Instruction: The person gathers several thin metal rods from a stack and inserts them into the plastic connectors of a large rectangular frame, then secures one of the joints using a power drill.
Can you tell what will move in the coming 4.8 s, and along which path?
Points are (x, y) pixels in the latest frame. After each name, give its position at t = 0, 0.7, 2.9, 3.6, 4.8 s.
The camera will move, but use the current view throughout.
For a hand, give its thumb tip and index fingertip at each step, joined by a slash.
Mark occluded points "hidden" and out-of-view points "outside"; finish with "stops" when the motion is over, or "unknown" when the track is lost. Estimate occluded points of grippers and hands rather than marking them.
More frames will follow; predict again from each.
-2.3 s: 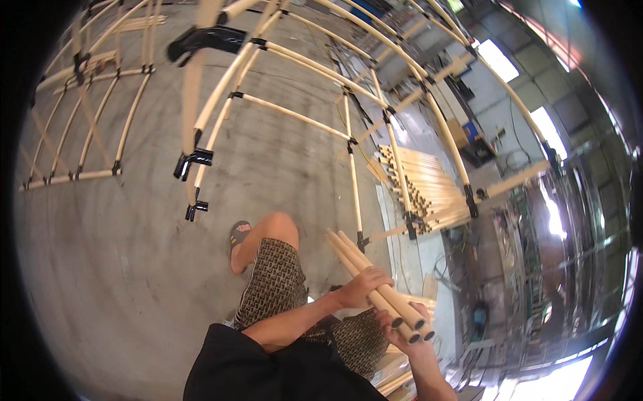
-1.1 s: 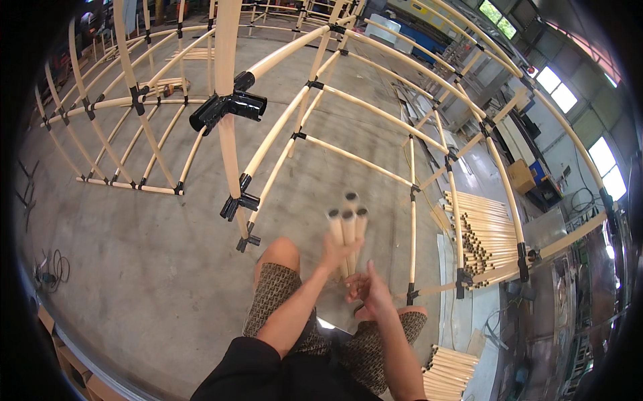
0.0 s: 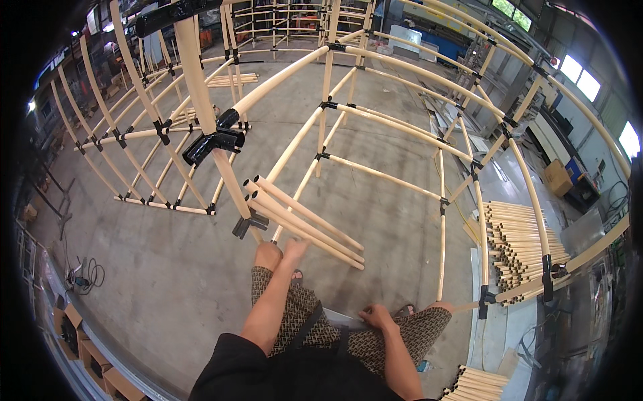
beige metal rod: (310, 214) (347, 197) (557, 42) outside outside
left hand: (312, 241)/(305, 237) (334, 188)/(333, 184) outside outside (165, 2)/outside
right hand: (359, 315)/(365, 314) (385, 292)/(392, 286) (577, 73)/(586, 64) outside outside

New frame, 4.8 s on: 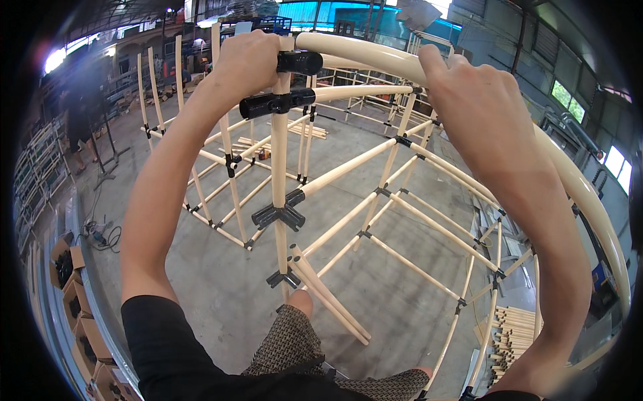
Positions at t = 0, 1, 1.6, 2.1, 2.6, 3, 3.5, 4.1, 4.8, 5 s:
beige metal rod: (487, 102) (493, 121) (490, 119) (480, 112) (520, 146) (558, 168) stops
beige metal rod: (331, 300) (331, 300) (331, 300) (331, 300) (331, 300) (331, 300) (332, 298) (333, 298) (345, 314) (380, 339)
left hand: (268, 70)/(265, 58) (261, 63)/(261, 53) (263, 59)/(262, 50) (264, 60)/(268, 52) (263, 56)/(263, 47) (286, 59)/(281, 45) (282, 221)/(275, 197) (275, 215)/(269, 197) (259, 209)/(258, 196) (265, 242)/(262, 231)
right hand: (445, 84)/(442, 69) (464, 116)/(465, 102) (455, 119)/(457, 98) (443, 108)/(441, 93) (423, 97)/(424, 82) (346, 307)/(352, 300) (319, 299)/(326, 299) (320, 299)/(323, 299) (344, 320)/(350, 316) (348, 326)/(356, 321)

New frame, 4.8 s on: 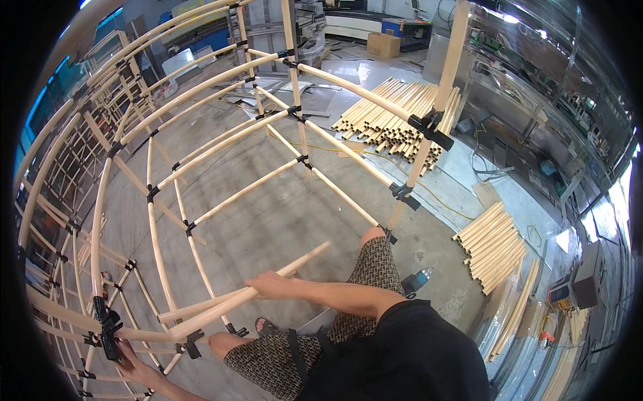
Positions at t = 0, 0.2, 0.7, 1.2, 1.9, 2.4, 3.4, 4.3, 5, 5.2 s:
beige metal rod: (248, 292) (279, 273) (298, 266) (102, 376) (113, 315) (320, 224) (381, 186) (389, 177) (401, 171) (398, 171)
left hand: (119, 346)/(109, 339) (147, 354)/(140, 351) (158, 372)/(159, 360) (141, 321)/(142, 310) (175, 308)/(163, 300) (403, 155)/(392, 137) (424, 149)/(416, 139) (417, 150)/(410, 135) stops
right hand: (256, 295)/(253, 288) (250, 303)/(247, 293) (253, 318)/(247, 309) (286, 281)/(260, 260) (232, 260)/(211, 239) (217, 277)/(203, 247) (441, 136)/(446, 121) (416, 127)/(426, 113) stops

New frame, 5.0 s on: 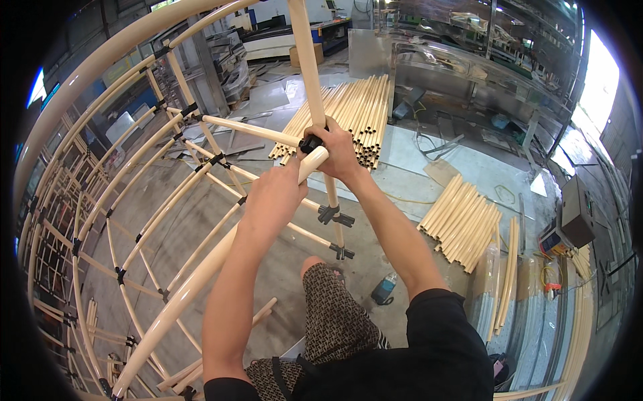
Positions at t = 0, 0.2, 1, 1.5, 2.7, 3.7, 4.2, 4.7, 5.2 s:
beige metal rod: (217, 257) (216, 258) (209, 257) (200, 259) (216, 251) stops
beige metal rod: (219, 353) (219, 353) (219, 353) (219, 353) (229, 354) (246, 338) (253, 334) (243, 311) (254, 305)
left hand: (302, 186)/(292, 175) (301, 186)/(292, 175) (290, 181)/(282, 168) (292, 174)/(273, 175) (227, 358)/(224, 350) (252, 346)/(241, 348) (262, 339)/(249, 335) (240, 329)/(230, 331) (236, 338)/(223, 344)
right hand: (303, 152)/(309, 136) (302, 153)/(308, 136) (327, 154)/(319, 126) (314, 144)/(311, 131) (340, 116)/(336, 116) (344, 108)/(341, 109) (336, 107)/(333, 110) (343, 111)/(339, 111) (336, 120)/(329, 122)

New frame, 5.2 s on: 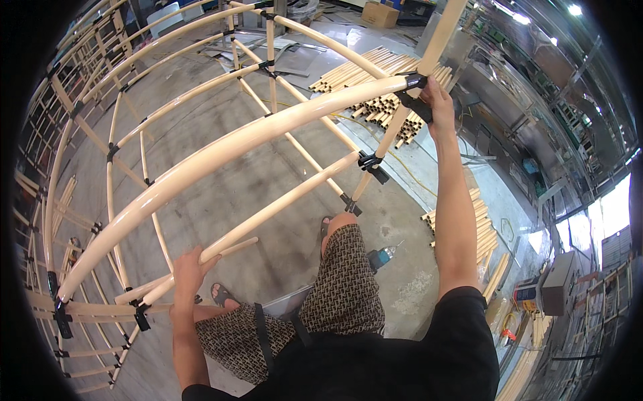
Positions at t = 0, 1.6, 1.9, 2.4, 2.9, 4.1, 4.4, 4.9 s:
beige metal rod: (249, 226) (269, 212) (277, 209) (276, 215) (268, 221) (217, 257) stops
left hand: (218, 257)/(200, 259) (374, 173)/(355, 160) (374, 173)/(351, 168) (369, 172)/(351, 171) (373, 171)/(356, 171) (221, 265)/(219, 263) (186, 254)/(181, 252) (203, 246)/(202, 244)
right hand: (432, 78)/(420, 77) (370, 153)/(370, 160) (368, 154)/(368, 162) (365, 152)/(366, 161) (365, 155)/(366, 161) (344, 153)/(341, 151) (280, 180)/(280, 177) (285, 180)/(285, 178)

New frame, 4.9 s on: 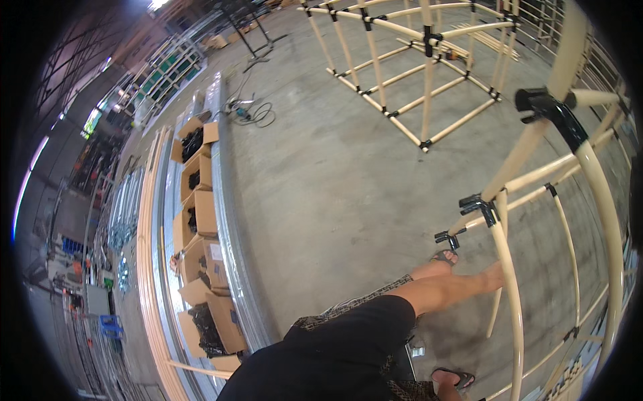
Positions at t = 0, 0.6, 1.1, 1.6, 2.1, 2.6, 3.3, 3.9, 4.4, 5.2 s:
beige metal rod: (500, 271) (485, 323) (479, 341) (478, 340) (472, 339) (484, 329) (472, 335) (470, 335) (472, 331) (481, 329)
left hand: (512, 281)/(514, 278) (471, 324)/(472, 306) (461, 329)/(460, 311) (461, 324)/(463, 308) (456, 323)/(455, 309) (470, 307)/(474, 294) (463, 305)/(459, 290) (460, 304)/(459, 289) (458, 293)/(463, 294) (461, 289)/(470, 286)
right hand: (530, 369)/(530, 365) outside outside outside outside outside outside outside outside outside

